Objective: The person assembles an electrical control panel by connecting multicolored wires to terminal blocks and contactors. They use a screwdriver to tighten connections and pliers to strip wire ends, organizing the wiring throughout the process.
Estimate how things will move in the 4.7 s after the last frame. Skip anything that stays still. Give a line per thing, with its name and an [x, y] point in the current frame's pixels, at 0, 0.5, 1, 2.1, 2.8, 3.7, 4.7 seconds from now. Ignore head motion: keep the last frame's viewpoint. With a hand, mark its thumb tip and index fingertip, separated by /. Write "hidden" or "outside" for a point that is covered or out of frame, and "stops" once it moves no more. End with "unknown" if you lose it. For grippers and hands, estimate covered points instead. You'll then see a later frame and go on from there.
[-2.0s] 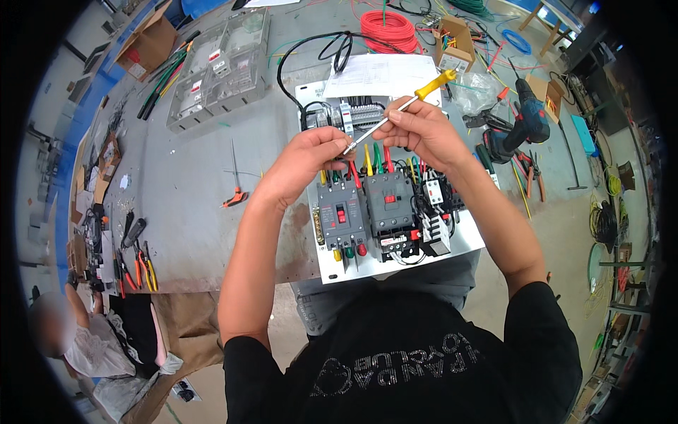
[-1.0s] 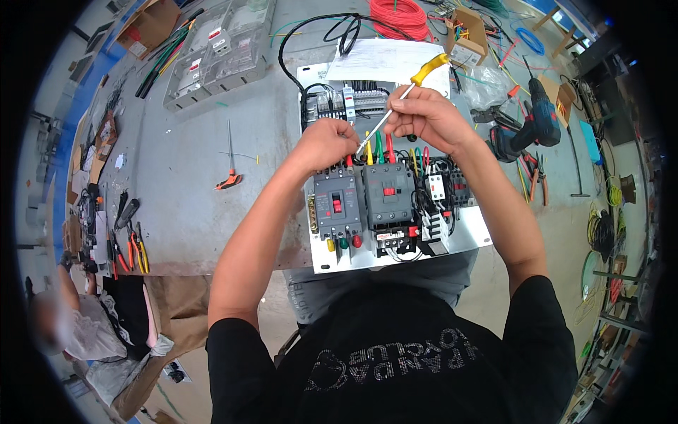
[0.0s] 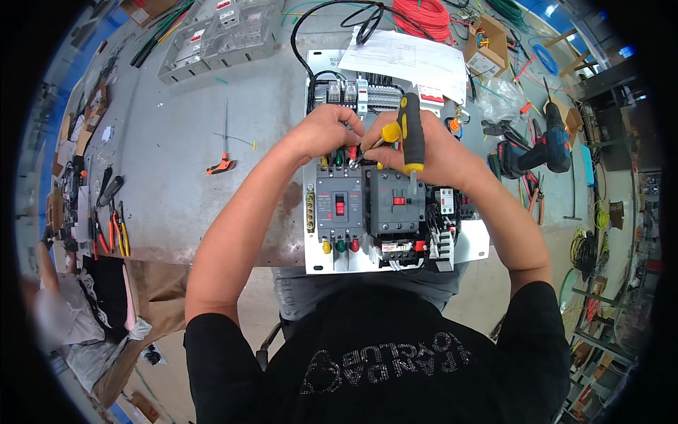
yellow and black T-handle hex key: [386, 138] [391, 143] [379, 139] [361, 164] [362, 147] [369, 150] [361, 144]
left hand: [357, 142]/[360, 137] [353, 156]/[359, 152] [353, 153]/[355, 150] [347, 156]/[347, 148] [349, 154]/[354, 138] [350, 152]/[349, 138] [353, 160]/[359, 135]
right hand: [372, 157]/[369, 147] [376, 160]/[373, 154] [370, 156]/[366, 148] [358, 171]/[365, 165] [359, 167]/[361, 152] [364, 168]/[366, 153] [397, 118]/[359, 99]

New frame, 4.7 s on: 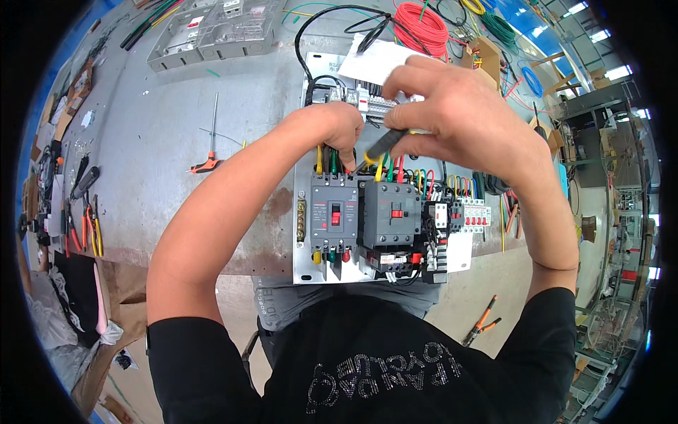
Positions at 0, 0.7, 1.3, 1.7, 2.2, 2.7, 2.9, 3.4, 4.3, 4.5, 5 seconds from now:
right hand: [410, 134]/[377, 111] [384, 168]/[374, 142] [409, 191]/[375, 125] [372, 129]/[367, 125] [383, 154]/[377, 126] [399, 173]/[378, 119] [382, 152]/[394, 130] [401, 196]/[380, 156] [382, 139]/[401, 148] [383, 145]/[371, 144] [373, 136]/[372, 112]

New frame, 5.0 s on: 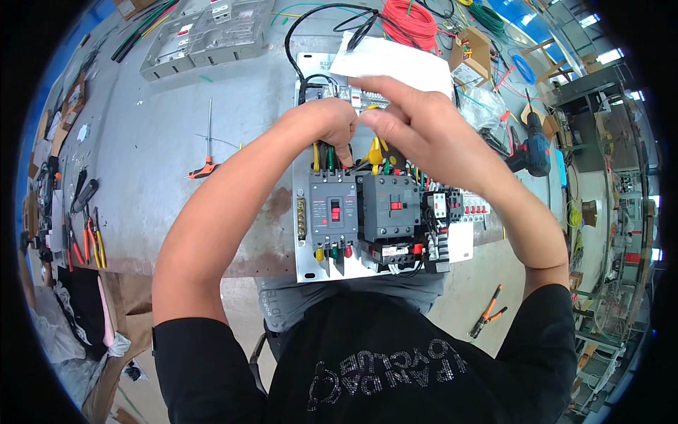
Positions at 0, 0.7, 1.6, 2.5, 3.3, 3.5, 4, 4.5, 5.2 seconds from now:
right hand: [366, 130]/[363, 107] [375, 131]/[398, 139] [397, 135]/[364, 121] [421, 203]/[371, 152] [425, 141]/[378, 127] [411, 133]/[371, 113] [406, 190]/[354, 139] [358, 146]/[401, 145] [405, 123]/[370, 125]

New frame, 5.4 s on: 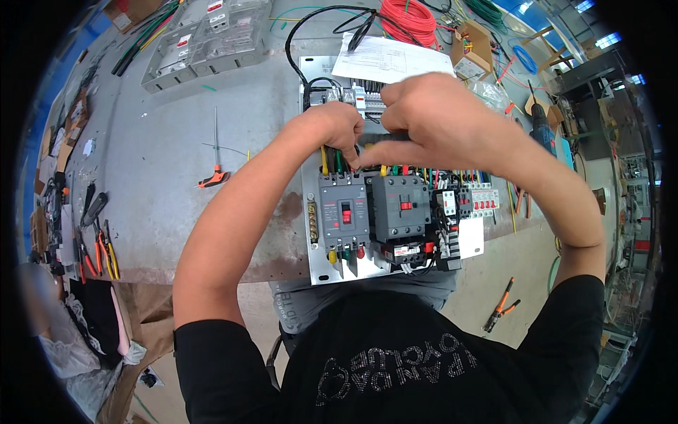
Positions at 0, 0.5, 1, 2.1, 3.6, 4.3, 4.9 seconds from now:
yellow and black T-handle hex key: [381, 151] [371, 146] [371, 156] [381, 157] [385, 175] [379, 168] [248, 116]
left hand: [349, 165]/[348, 143] [359, 163]/[368, 140] [358, 160]/[367, 148] [367, 173]/[367, 167] [368, 177]/[366, 172] [363, 171]/[367, 165] [243, 146]/[235, 157]
right hand: [382, 147]/[402, 131] [365, 167]/[354, 156] [348, 122]/[334, 117] [404, 171]/[381, 164] [381, 184]/[387, 174] [375, 173]/[375, 163] [358, 123]/[371, 121]

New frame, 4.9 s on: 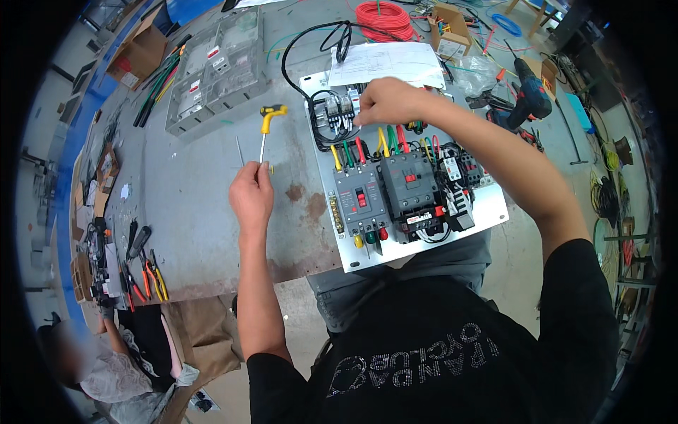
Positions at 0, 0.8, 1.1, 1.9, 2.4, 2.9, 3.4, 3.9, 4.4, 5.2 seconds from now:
yellow and black T-handle hex key: [264, 138] [275, 157] stops
left hand: [265, 163]/[260, 174] [340, 157]/[333, 157] [345, 159]/[337, 162] [353, 158]/[358, 141] [351, 160]/[358, 146] [352, 150]/[354, 137] [365, 150]/[378, 125] [368, 149]/[375, 133] [363, 152]/[367, 139] [366, 155]/[371, 142]
right hand: [355, 121]/[368, 118] [357, 148]/[372, 153] [361, 152]/[374, 155] [368, 157]/[383, 147] [369, 157]/[380, 152] [362, 118]/[372, 117] [468, 137]/[466, 137] [443, 137]/[438, 131] [369, 126]/[375, 148] [465, 126]/[457, 121]

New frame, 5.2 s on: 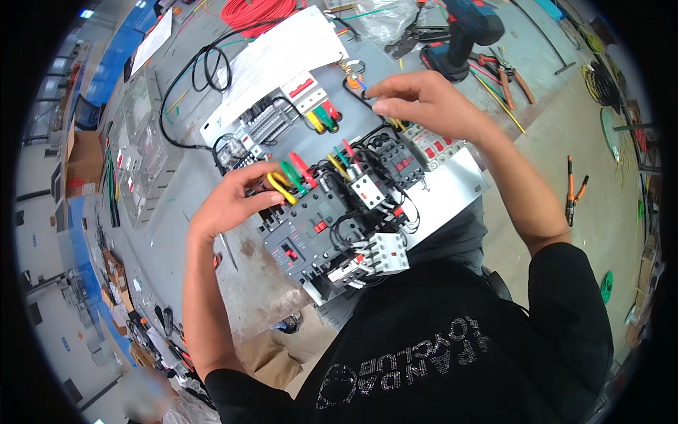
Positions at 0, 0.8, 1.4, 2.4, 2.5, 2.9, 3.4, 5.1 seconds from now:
short straight yellow wire: [498, 102] [498, 102] [498, 102] [498, 102] [498, 102] [498, 102] [498, 102] [436, 233]
left hand: [280, 197]/[284, 173] [265, 189]/[267, 173] [325, 325]/[326, 324] [362, 309]/[356, 305] [379, 313]/[371, 310] [498, 295]/[499, 276] [434, 266]/[433, 256] [437, 245]/[441, 236]
right hand: [377, 108]/[370, 98] [432, 108]/[427, 103] [477, 226]/[476, 227] [484, 177]/[483, 173] [490, 186]/[487, 178] [465, 324]/[446, 313] [518, 143]/[522, 139] [485, 260]/[466, 249]

